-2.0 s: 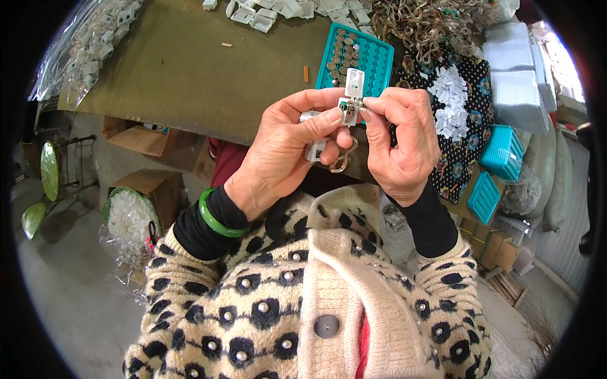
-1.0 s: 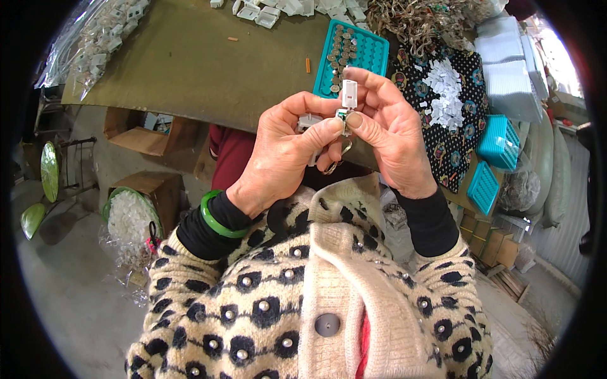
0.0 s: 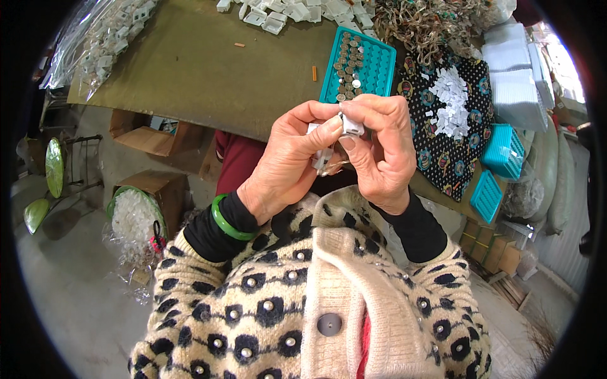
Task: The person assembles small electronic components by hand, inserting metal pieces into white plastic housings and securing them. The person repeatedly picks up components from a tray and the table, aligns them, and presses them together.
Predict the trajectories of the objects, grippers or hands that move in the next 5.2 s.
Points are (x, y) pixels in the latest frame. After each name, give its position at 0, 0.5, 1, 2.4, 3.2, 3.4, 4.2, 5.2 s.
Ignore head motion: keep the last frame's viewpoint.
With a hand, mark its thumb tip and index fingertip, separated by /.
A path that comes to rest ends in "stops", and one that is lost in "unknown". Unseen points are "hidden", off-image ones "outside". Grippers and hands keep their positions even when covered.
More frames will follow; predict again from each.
white hinged plastic housing with wire: (350, 125) (351, 130) (352, 128) (355, 140) (355, 149) (319, 130) hidden hidden
closed white plastic housing: (322, 157) (324, 157) (320, 160) (322, 166) (302, 138) (297, 131) hidden hidden
small white plastic tab: hidden hidden (439, 113) (363, 137) hidden hidden hidden hidden
left hand: (334, 117)/(339, 112) (336, 113)/(337, 113) (337, 128)/(347, 108) (349, 136)/(357, 125) (349, 135)/(351, 134) (336, 135)/(326, 127) (113, 17)/(106, 23) (296, 82)/(271, 95)
right hand: (343, 135)/(346, 109) (349, 135)/(348, 110) (443, 118)/(444, 112) (370, 139)/(369, 133) (370, 147)/(373, 145) (366, 150)/(368, 146) (383, 146)/(387, 143) outside

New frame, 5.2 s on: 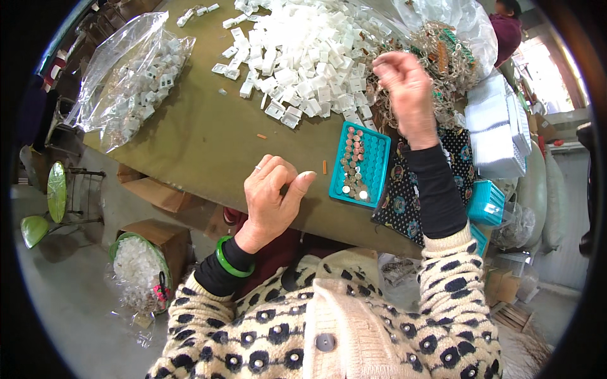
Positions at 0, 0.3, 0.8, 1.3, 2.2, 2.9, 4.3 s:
small circuit board with coiled wire: hidden (390, 80) (335, 177) (343, 184) (375, 256) (361, 227) hidden
left hand: (310, 174)/(290, 185) (309, 173)/(295, 178) (325, 182)/(324, 170) (331, 183)/(332, 178) (367, 262)/(363, 260) (338, 207)/(340, 204) (242, 85)/(256, 68)
right hand: (383, 65)/(381, 64) (394, 75)/(387, 65) (340, 187)/(335, 163) (348, 191)/(353, 183) (375, 256)/(379, 259) (362, 231)/(380, 228) (559, 320)/(543, 319)

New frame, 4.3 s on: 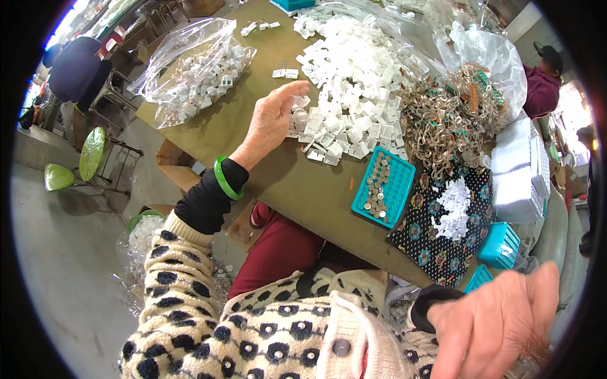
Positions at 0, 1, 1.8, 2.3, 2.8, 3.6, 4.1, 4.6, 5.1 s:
small circuit board with coiled wire: hidden (380, 183) (390, 199) (383, 205) (371, 202) (362, 208) (355, 204) (361, 206) (346, 210)
white hinged plastic housing: hidden (348, 180) (366, 184) (371, 191) (364, 190) (356, 199) (347, 190) (358, 196) (351, 205)
left hand: (291, 97)/(305, 85) (344, 176)/(353, 162) (363, 203)/(369, 179) (364, 208)/(370, 187) (358, 211)/(359, 190) (355, 205)/(351, 199) (344, 198)/(348, 192) (352, 207)/(357, 195) (347, 215)/(351, 207)
right hand: (546, 335)/(529, 337) (381, 191)/(385, 182) (391, 206)/(395, 200) (391, 209)/(391, 210) (376, 211)/(375, 206) (366, 212)/(371, 213) (359, 208)/(362, 213) (378, 208)/(374, 206) (385, 162)/(388, 159)

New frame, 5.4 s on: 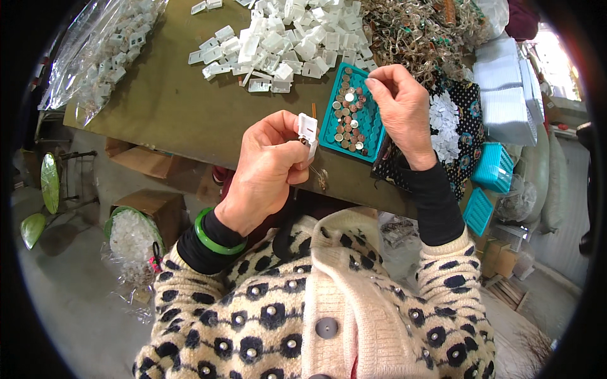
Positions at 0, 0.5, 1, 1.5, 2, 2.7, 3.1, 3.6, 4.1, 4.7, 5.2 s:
small circuit board with coiled wire: (304, 142) (311, 134) (317, 126) (318, 128) (327, 145) (332, 153) hidden hidden hidden (345, 155) (365, 157)
white hinged plastic housing: (307, 135) (314, 125) (319, 117) (322, 118) (332, 133) (337, 141) (317, 150) (330, 128) (335, 143) (349, 144) (368, 147)
silver button battery: hidden hidden hidden (340, 128) (335, 144) hidden hidden hidden hidden (346, 159) (368, 162)
silver button battery: hidden hidden hidden hidden hidden hidden hidden (356, 136) (358, 147) (372, 158) (386, 161)
left hand: (307, 150)/(303, 137) (314, 139)/(317, 123) (319, 136)/(320, 112) (322, 139)/(322, 116) (329, 159)/(329, 133) (335, 162)/(333, 143) (314, 158)/(315, 147) (327, 134)/(328, 131) (334, 140)/(335, 140) (349, 134)/(356, 142) (363, 154)/(370, 147)
right hand: (368, 82)/(372, 80) (366, 93)/(360, 89) (366, 92)/(372, 94) (345, 130)/(348, 118) (338, 148)/(346, 140) (352, 156)/(352, 152) (369, 108)/(366, 98) (359, 139)/(365, 135) (361, 152)/(366, 148) (375, 161)/(379, 160) (389, 164)/(392, 162)

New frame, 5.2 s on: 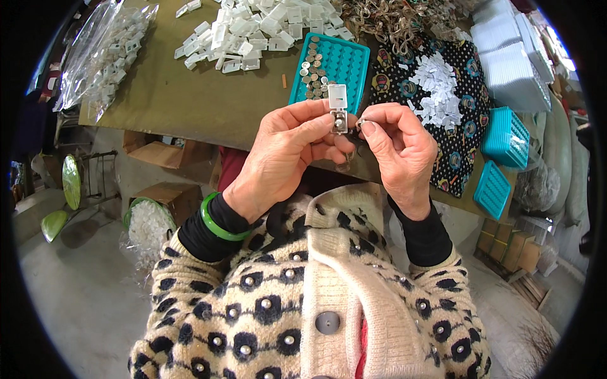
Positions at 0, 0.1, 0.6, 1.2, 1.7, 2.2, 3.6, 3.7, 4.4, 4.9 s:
small circuit board with coiled wire: (337, 119) (339, 119) (337, 126) (323, 116) (316, 117) (315, 117) hidden hidden (323, 121) (317, 120)
white hinged plastic housing: (339, 108) (341, 109) (344, 115) (328, 105) (322, 105) (320, 103) (324, 106) stops
silver button battery: (360, 121) (362, 124) (342, 133) (335, 119) (330, 109) hidden (341, 114) (345, 112) (342, 117) (330, 115)
left hand: (331, 114)/(343, 110) (333, 118)/(345, 109) (331, 132)/(342, 118) (325, 130)/(328, 108) (318, 127)/(322, 105) (317, 126)/(322, 108) (321, 109)/(332, 112) (321, 108)/(331, 110) (315, 126)/(331, 110) (307, 124)/(321, 107)
right hand: (365, 124)/(368, 122) (368, 125)/(370, 122) (350, 142)/(352, 130) (344, 126)/(335, 115) (341, 118)/(336, 107) (335, 129)/(327, 113) (348, 118)/(346, 110) (350, 117)/(348, 109) (352, 118)/(350, 111) (338, 117)/(338, 109)

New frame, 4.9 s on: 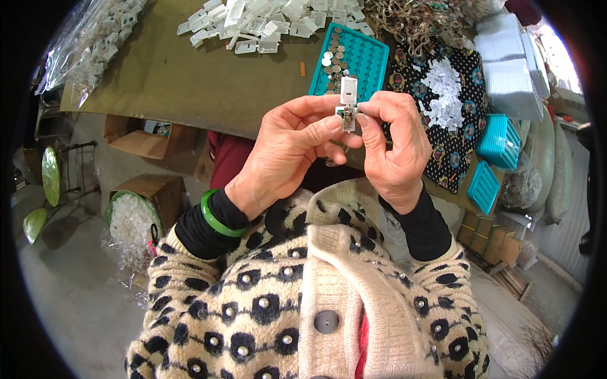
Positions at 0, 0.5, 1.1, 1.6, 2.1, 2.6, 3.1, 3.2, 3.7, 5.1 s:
white hinged plastic housing: (348, 103) (347, 105) (355, 102) (357, 115) (345, 119) (330, 132) (347, 129) (351, 130) (353, 128) (324, 188)
left hand: (332, 117)/(345, 101) (332, 118)/(341, 106) (343, 120)/(347, 106) (341, 115)/(349, 105) (327, 116)/(336, 111) (320, 114)/(326, 116) (334, 125)/(343, 112) (337, 124)/(348, 112) (338, 118)/(352, 108) (314, 176)/(322, 170)
right hand: (364, 112)/(369, 105) (348, 122)/(355, 113) (361, 107)/(360, 83) (369, 108)/(375, 96) (340, 128)/(337, 108) (330, 141)/(335, 108) (422, 105)/(424, 104) (421, 103)/(422, 102) (385, 124)/(385, 120) (333, 193)/(337, 195)

